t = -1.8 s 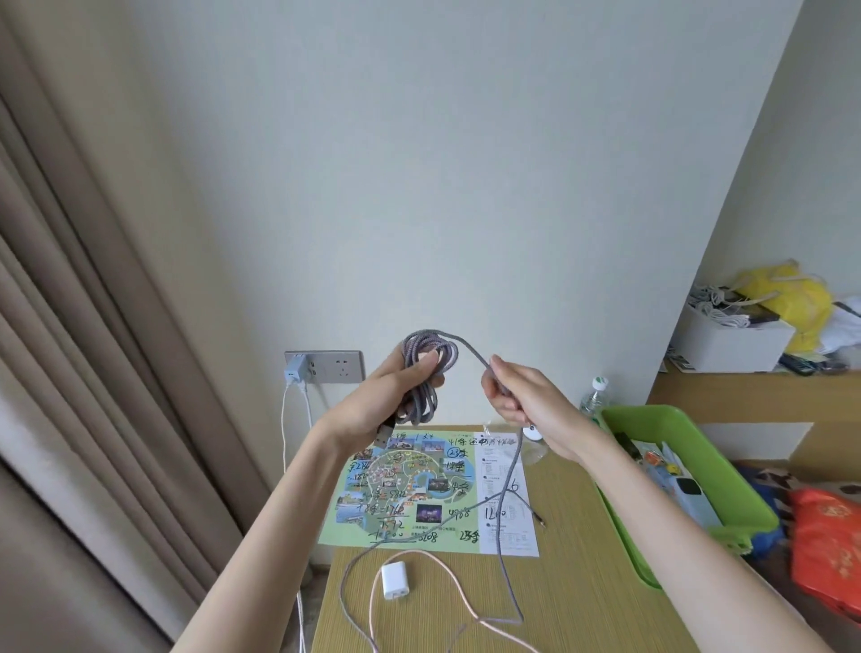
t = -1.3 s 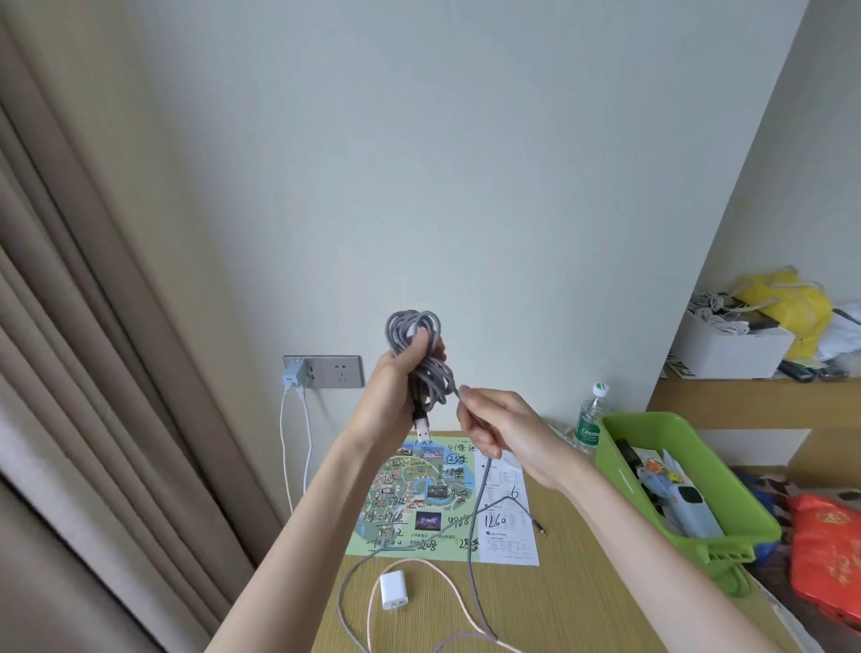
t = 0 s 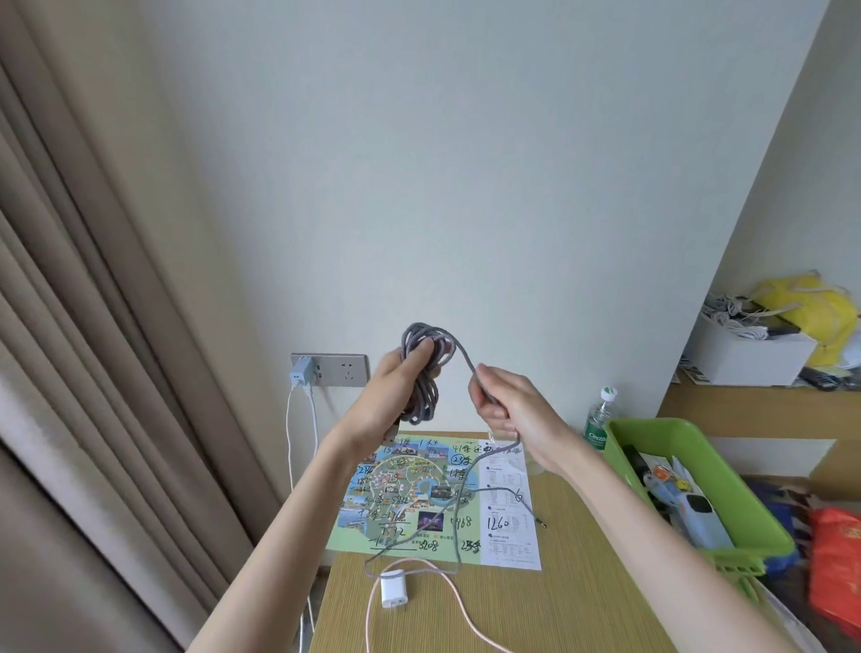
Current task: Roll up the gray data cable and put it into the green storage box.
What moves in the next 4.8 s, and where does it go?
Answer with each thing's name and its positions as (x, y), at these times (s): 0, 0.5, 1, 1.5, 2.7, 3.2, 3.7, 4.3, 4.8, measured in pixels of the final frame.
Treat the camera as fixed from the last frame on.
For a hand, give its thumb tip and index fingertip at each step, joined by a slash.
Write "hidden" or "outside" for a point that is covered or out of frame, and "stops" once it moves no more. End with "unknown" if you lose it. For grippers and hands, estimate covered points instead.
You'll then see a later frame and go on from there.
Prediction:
gray data cable: (425, 370) (420, 354) (393, 376) (446, 416) (394, 374) (475, 428) (455, 378) (426, 357) (446, 391)
left hand: (432, 339)/(443, 366) (416, 313)/(440, 336) (403, 348)/(391, 377) (466, 397)/(464, 417) (396, 335)/(406, 359) (513, 400)/(493, 422) (476, 352)/(494, 355) (424, 320)/(437, 331) (466, 353)/(463, 384)
right hand: (476, 366)/(478, 402) (471, 378)/(487, 434) (474, 400)/(482, 423) (474, 355)/(482, 391) (524, 366)/(549, 395) (491, 351)/(503, 378) (489, 383)/(495, 421) (487, 403)/(508, 435) (507, 361)/(506, 387)

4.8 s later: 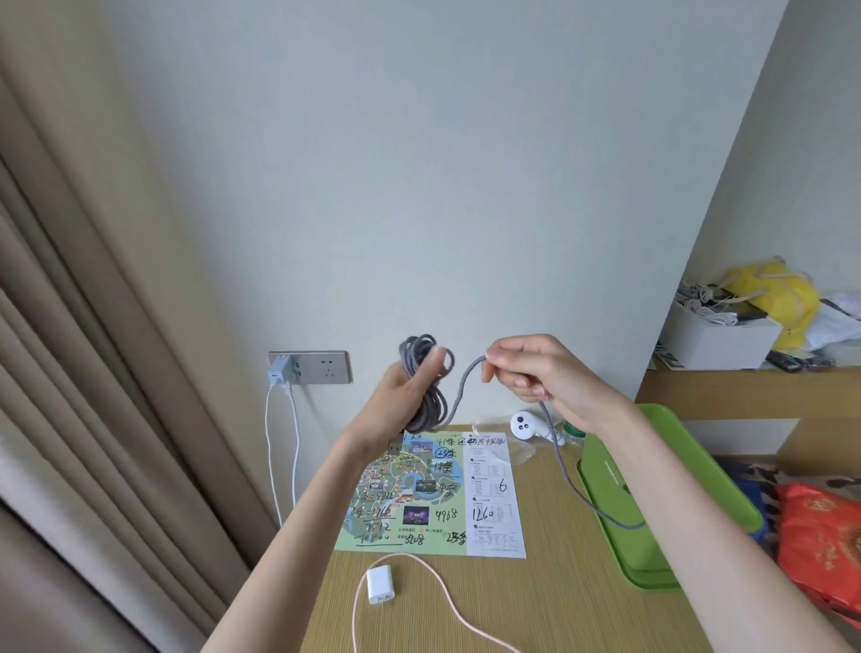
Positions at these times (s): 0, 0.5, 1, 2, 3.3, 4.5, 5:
gray data cable: (425, 385) (465, 404) (447, 366) (457, 403) (495, 433) (448, 381) (466, 377)
left hand: (444, 346)/(442, 377) (491, 390)/(477, 407) (458, 349)/(474, 361) (502, 394)/(483, 407) (512, 446)/(497, 450) (464, 394)/(432, 388) (482, 383)/(460, 379)
right hand: (485, 353)/(485, 379) (483, 339)/(509, 366) (471, 360)/(479, 399) (477, 358)/(479, 383) (491, 388)/(508, 404) (494, 388)/(488, 382) (505, 385)/(499, 387)

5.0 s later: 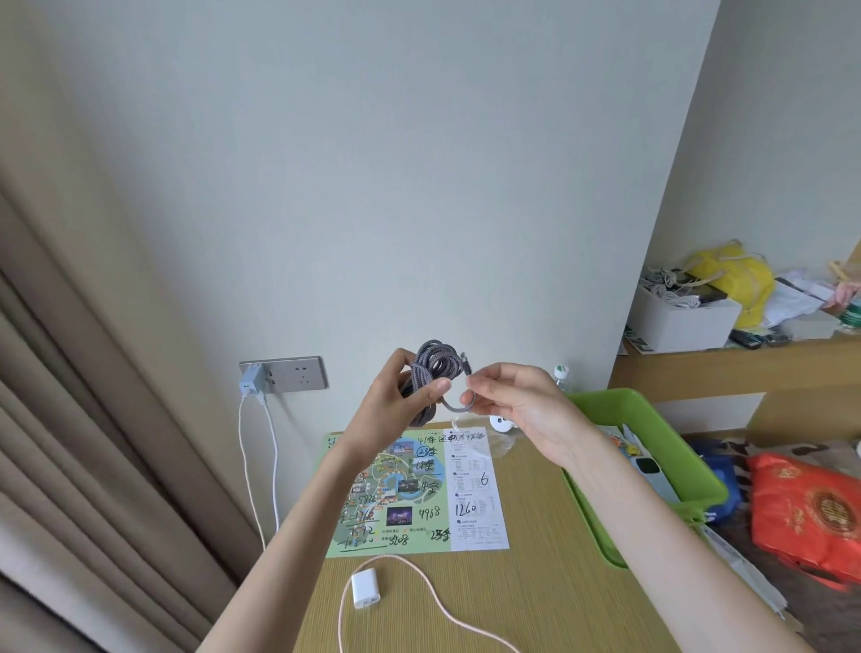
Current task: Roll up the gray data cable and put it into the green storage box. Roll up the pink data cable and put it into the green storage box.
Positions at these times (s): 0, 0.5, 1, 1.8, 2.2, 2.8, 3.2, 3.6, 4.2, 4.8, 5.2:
gray data cable: (432, 376) (474, 388) (543, 423) (633, 472) (632, 417) (610, 424) (599, 424) stops
pink data cable: (383, 556) (383, 556) (383, 556) (383, 556) (383, 556) (383, 556) (383, 556) (383, 556) (376, 592) (365, 624) (350, 635)
left hand: (447, 380)/(427, 378) (499, 413)/(481, 375) (565, 438)/(546, 421) (661, 462)/(635, 461) (640, 423)/(624, 409) (604, 428)/(601, 413) (565, 415)/(568, 409) (484, 599)/(489, 603) outside (411, 636)/(413, 628) (391, 583)/(351, 577)
right hand: (468, 381)/(464, 383) (493, 397)/(501, 397) (575, 424)/(586, 418) (669, 442)/(665, 442) (674, 405)/(675, 405) (641, 430)/(631, 428) (617, 423)/(611, 416) (558, 556)/(545, 549) outside (485, 613)/(489, 619) (459, 600)/(462, 604)

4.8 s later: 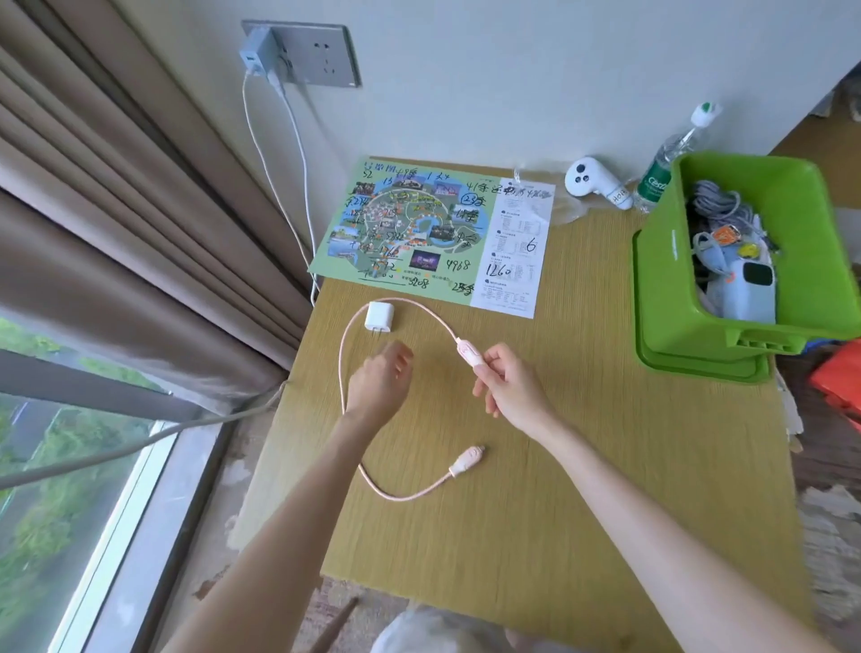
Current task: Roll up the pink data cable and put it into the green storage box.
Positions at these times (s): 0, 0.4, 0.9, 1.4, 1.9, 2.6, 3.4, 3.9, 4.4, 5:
pink data cable: (344, 343) (323, 337) (283, 348) (282, 355) (337, 417) (428, 413) (760, 330) hidden outside outside
white charger plug: (379, 316) (384, 313) (407, 266) (405, 202) (440, 141) (491, 60) (517, 67) (536, 72) outside (473, 126)
left hand: (405, 363)/(409, 357) (401, 316)/(365, 302) (416, 283)/(412, 250) (409, 231)/(422, 182) (442, 181)/(465, 113) (491, 115)/(530, 21) (542, 41)/(503, 89) outside/(659, 34) outside (605, 49)/(568, 119)
right hand: (479, 365)/(482, 371) (457, 348)/(459, 352) (458, 280)/(468, 295) (464, 223)/(474, 242) (515, 178)/(531, 210) (586, 95)/(596, 135) outside/(664, 65) (657, 52)/(608, 115) (596, 120)/(578, 193) (665, 12)/(622, 62)

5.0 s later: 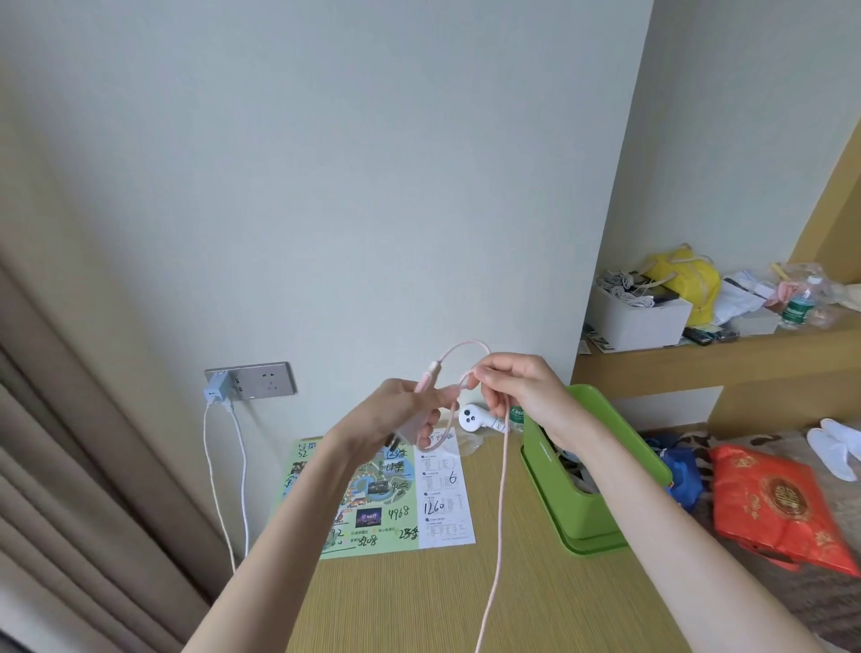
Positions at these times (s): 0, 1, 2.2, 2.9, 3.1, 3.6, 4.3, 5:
pink data cable: (461, 401) (448, 358) (427, 381) (408, 379) (442, 391) (434, 366) (451, 353) (458, 412)
white charger plug: (410, 425) (417, 403) (412, 413) (395, 418) (416, 434) (408, 415) (431, 409) (413, 448)
left hand: (461, 389)/(455, 412) (449, 362)/(461, 370) (442, 380)/(450, 383) (415, 370)/(417, 391) (450, 372)/(445, 423) (448, 375)/(444, 384) (463, 354)/(463, 379) (467, 430)/(462, 447)
right hand: (478, 371)/(469, 389) (469, 380)/(459, 395) (458, 398)/(464, 399) (459, 413)/(456, 414) (459, 381)/(459, 377) (496, 359)/(505, 365) (463, 374)/(465, 384) (464, 402)/(465, 398)

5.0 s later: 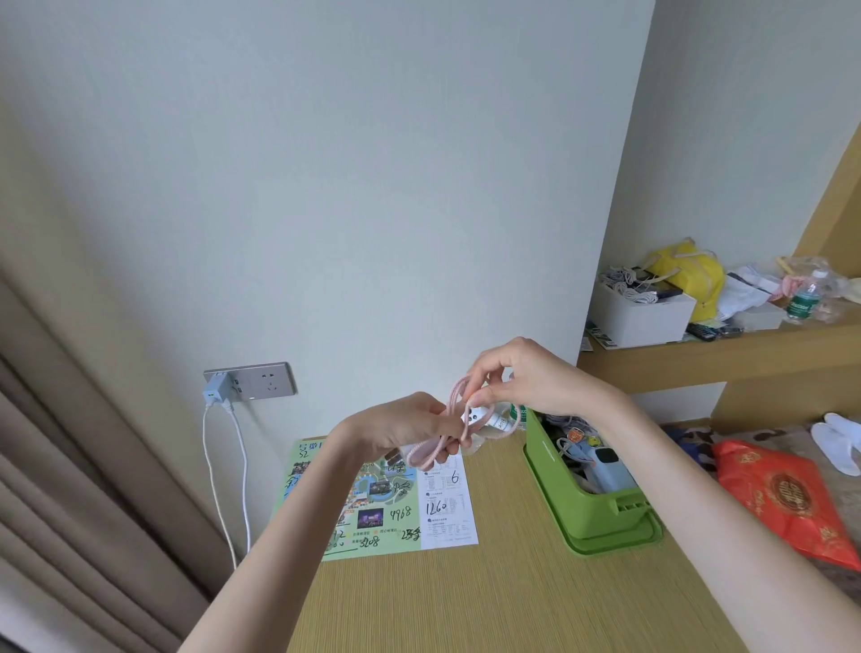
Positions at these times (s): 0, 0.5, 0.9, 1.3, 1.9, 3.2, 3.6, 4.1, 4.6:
pink data cable: (460, 415) (459, 392) (481, 428) (470, 368) (455, 370) (590, 427) (583, 425) (576, 429) (565, 427)
white charger plug: (414, 452) (422, 431) (425, 456) (431, 417) hidden hidden (565, 468) (557, 460) (552, 462)
left hand: (470, 433)/(465, 450) (474, 407)/(465, 422) (483, 450)/(473, 461) (488, 379)/(475, 399) (457, 377)/(442, 382) (627, 440)/(607, 441) (605, 443)/(593, 445) (595, 439)/(587, 441) (581, 432)/(573, 439)
right hand: (466, 405)/(468, 401) (463, 379)/(469, 380) (475, 388)/(469, 382) (481, 387)/(464, 387) (477, 410)/(479, 389) (607, 431)/(592, 426) (592, 413)/(595, 426) (593, 430)/(587, 427) (579, 419)/(579, 421)

